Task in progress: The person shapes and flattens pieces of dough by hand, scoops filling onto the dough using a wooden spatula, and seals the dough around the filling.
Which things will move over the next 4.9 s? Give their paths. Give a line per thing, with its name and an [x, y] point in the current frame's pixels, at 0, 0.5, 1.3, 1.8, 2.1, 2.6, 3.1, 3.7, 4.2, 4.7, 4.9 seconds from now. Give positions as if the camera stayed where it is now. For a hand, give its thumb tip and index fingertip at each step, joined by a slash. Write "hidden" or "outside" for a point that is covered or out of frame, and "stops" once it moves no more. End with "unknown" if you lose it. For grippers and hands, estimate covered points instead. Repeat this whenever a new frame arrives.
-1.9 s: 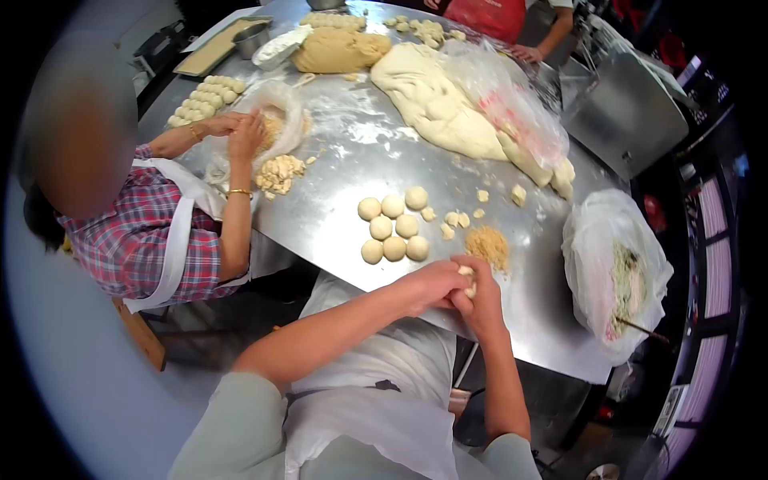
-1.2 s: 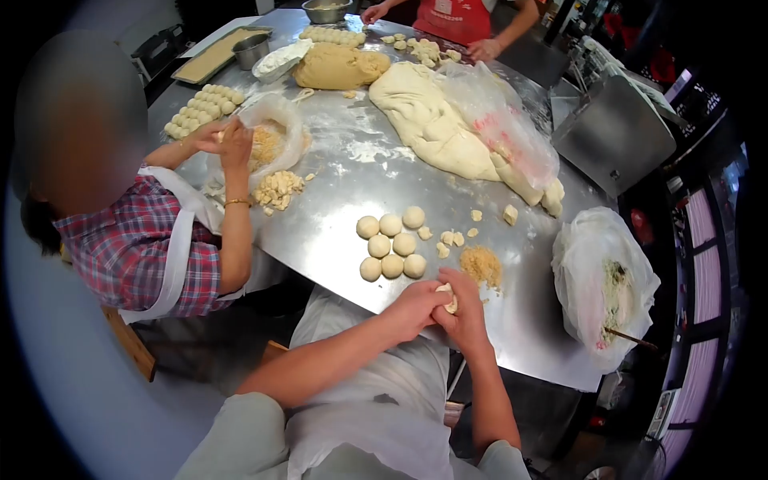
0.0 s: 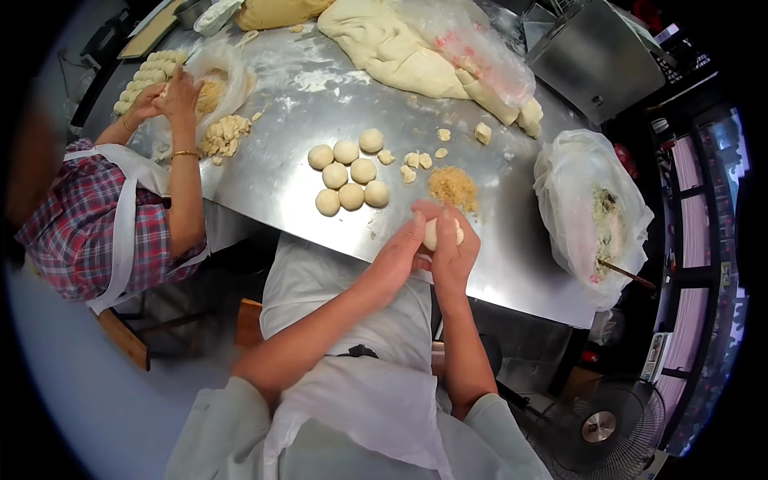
filled dough ball: [440, 234] [434, 237] [423, 234] [423, 237] [423, 249] [420, 258] [414, 261] [417, 248] [420, 238] [401, 173] [334, 135]
small dough scraps: hidden hidden hidden hidden [451, 236] [441, 238] [470, 222] [495, 209] stops
left hand: [418, 216]/[442, 220] [408, 215]/[432, 230] [377, 211]/[411, 231] [387, 214]/[419, 235] [411, 216]/[442, 230] [423, 224]/[439, 242] [410, 230]/[430, 249] [431, 248]/[434, 216] [301, 197]/[308, 190] [298, 199]/[303, 196] [300, 199]/[304, 195]
right hand: [438, 216]/[423, 208] [422, 211]/[405, 205] [416, 206]/[390, 190] [415, 217]/[400, 199] [424, 221]/[406, 215] [429, 240]/[434, 232] [477, 205]/[476, 210] [482, 228]/[497, 213] [402, 242]/[417, 218] [386, 173]/[391, 153] [410, 177]/[415, 155]

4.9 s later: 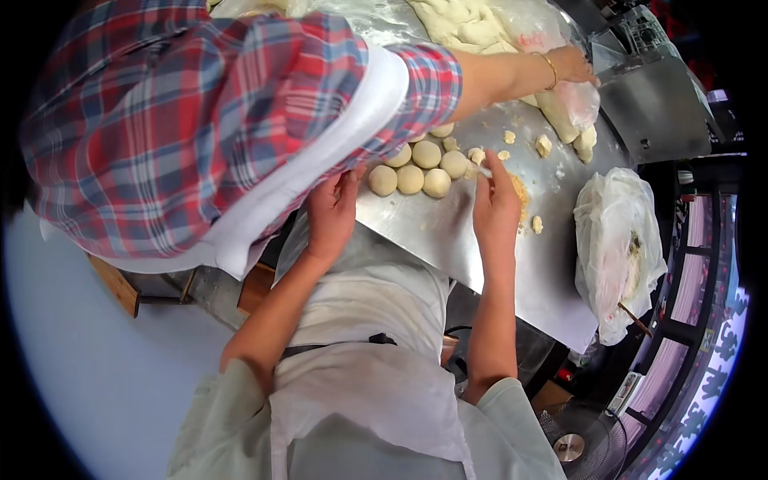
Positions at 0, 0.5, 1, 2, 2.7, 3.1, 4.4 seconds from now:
cluster of round dough balls: [410, 158] [410, 148] [354, 95] stops
small dough scraps: [536, 223] [536, 223] [536, 223] [536, 223] [536, 223] [536, 223] [558, 223]
left hand: [359, 174]/[363, 169] [384, 185]/[376, 160] [344, 170]/[319, 137] [457, 246]/[449, 197] [468, 208]/[463, 179] [463, 166]/[464, 152] [556, 139]/[549, 138]
right hand: [481, 178]/[490, 156] [424, 182]/[459, 152] [396, 144]/[426, 112] [518, 241]/[542, 229] [514, 183]/[523, 165] [479, 175]/[485, 156] [561, 233]/[566, 218]

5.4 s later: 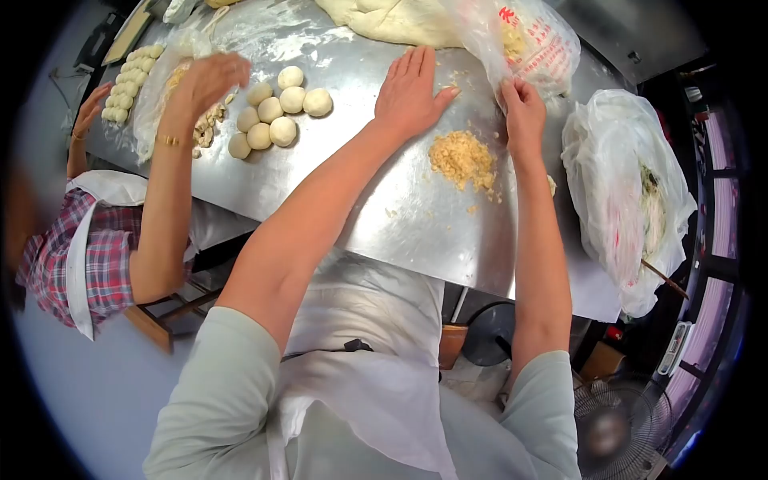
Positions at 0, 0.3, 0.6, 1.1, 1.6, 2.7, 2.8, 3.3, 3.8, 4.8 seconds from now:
small dough scraps: [551, 185] [551, 185] [551, 185] [551, 185] [551, 185] [551, 185] [551, 185] [551, 185] [551, 185] [534, 99]
small dough piece: [448, 93] [448, 93] [448, 93] [448, 93] [455, 92] [528, 138] [528, 169] [502, 210] [494, 207] [496, 209]
pile of crumbly yellow filling: [462, 158] [462, 158] [462, 158] [462, 158] [462, 158] [486, 180] [491, 183] [481, 179] [472, 175] [442, 176]
clear plastic bag with red print: [518, 42] [518, 43] [516, 43] [514, 38] [514, 38] [514, 38] [514, 38] [514, 38] [514, 38] [503, 26]
left hand: [449, 85]/[429, 52] [424, 62]/[406, 39] [420, 74]/[428, 53] [430, 81]/[445, 60] [432, 75]/[440, 55] [497, 216]/[498, 133] [505, 206]/[503, 136] [482, 175]/[479, 165] [476, 185]/[475, 162] [452, 92]/[459, 72]
right hand: [505, 80]/[500, 86] [503, 82]/[499, 87] [499, 83]/[501, 84] [466, 91]/[472, 81] [458, 91]/[472, 89] [529, 142]/[534, 141] [530, 172]/[536, 172] [505, 215]/[509, 215] [502, 209]/[506, 203] [518, 93]/[532, 90]

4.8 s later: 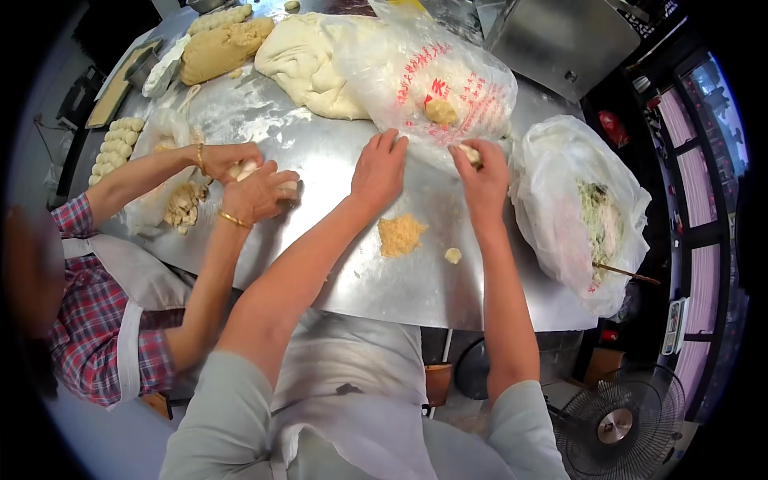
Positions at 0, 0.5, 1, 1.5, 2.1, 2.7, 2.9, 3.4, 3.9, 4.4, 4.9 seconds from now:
small dough scraps: [469, 154] [428, 146] [428, 146] hidden hidden hidden hidden hidden hidden hidden hidden
pile of crumbly yellow filling: [401, 235] [401, 235] [401, 235] [401, 235] [401, 235] [385, 230] [387, 234] [391, 245] [386, 241] [381, 237] [375, 233]
left hand: [400, 159]/[405, 140] [397, 161]/[403, 140] [393, 161]/[403, 144] [394, 162]/[402, 147] [378, 153]/[387, 145] [327, 245]/[335, 239] [331, 246]/[337, 235] [320, 269]/[302, 241] [390, 214]/[376, 191] [379, 222]/[377, 202] [358, 209]/[379, 201]
right hand: [455, 152]/[467, 146] [433, 160]/[442, 133] [457, 250]/[462, 243] [429, 148]/[426, 144] [454, 191]/[451, 180] [367, 235]/[386, 201] [370, 223]/[371, 213] [433, 213]/[437, 200] [392, 201]/[381, 198] [390, 218]/[382, 214] [374, 198]/[368, 200]

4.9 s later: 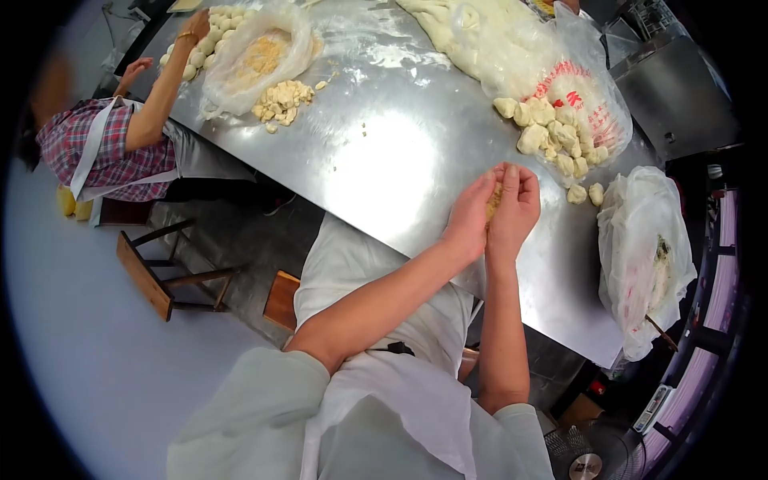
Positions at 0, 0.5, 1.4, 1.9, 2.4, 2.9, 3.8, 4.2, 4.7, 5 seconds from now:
left hand: [489, 173]/[509, 174] [481, 167]/[502, 165] [251, 29]/[259, 26] [375, 166]/[397, 161] [399, 268]/[416, 273] [422, 263]/[437, 271] [339, 222]/[355, 231] [318, 206]/[328, 212] [318, 212]/[327, 217] [321, 211]/[330, 216]
right hand: [514, 169]/[505, 168] [520, 154]/[509, 143] [498, 197]/[488, 192] [506, 190]/[494, 185] [525, 141]/[511, 134] [412, 261]/[404, 255] [378, 68]/[373, 73] [288, 189]/[284, 187] [338, 83]/[321, 71] [328, 120]/[310, 101]

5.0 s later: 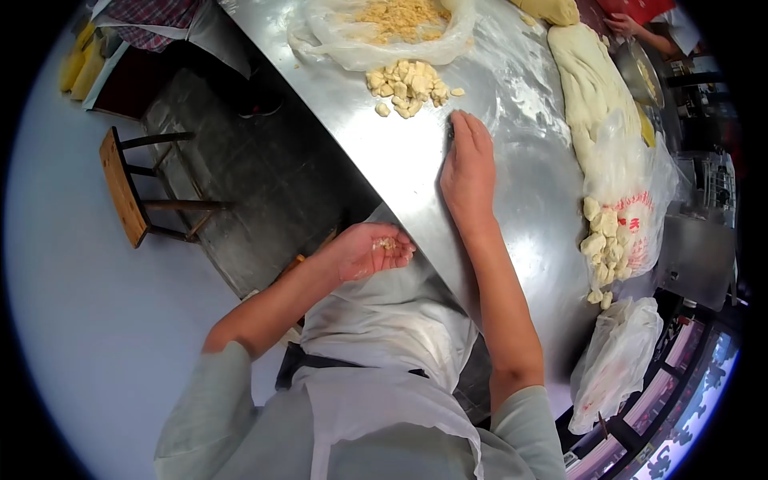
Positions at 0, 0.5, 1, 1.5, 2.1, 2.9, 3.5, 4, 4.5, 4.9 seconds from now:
plastic bag of yellow filling: [394, 22] [394, 22] [394, 22] [394, 22] [394, 22] [394, 12] [426, 20] [409, 11] outside [550, 198]
left hand: [396, 230]/[405, 240] [395, 236]/[406, 246] [399, 237]/[409, 247] [385, 221]/[399, 232] [338, 159]/[349, 167] [327, 4]/[318, 9] outside outside outside [588, 286]/[606, 265]
right hand: [462, 145]/[455, 113] [455, 111]/[457, 107] [470, 140]/[469, 129] [442, 148]/[437, 141] [456, 200]/[454, 201] [462, 199]/[464, 199] [459, 195]/[462, 197] [462, 191]/[464, 194] [460, 196]/[501, 164] [502, 219]/[549, 202]

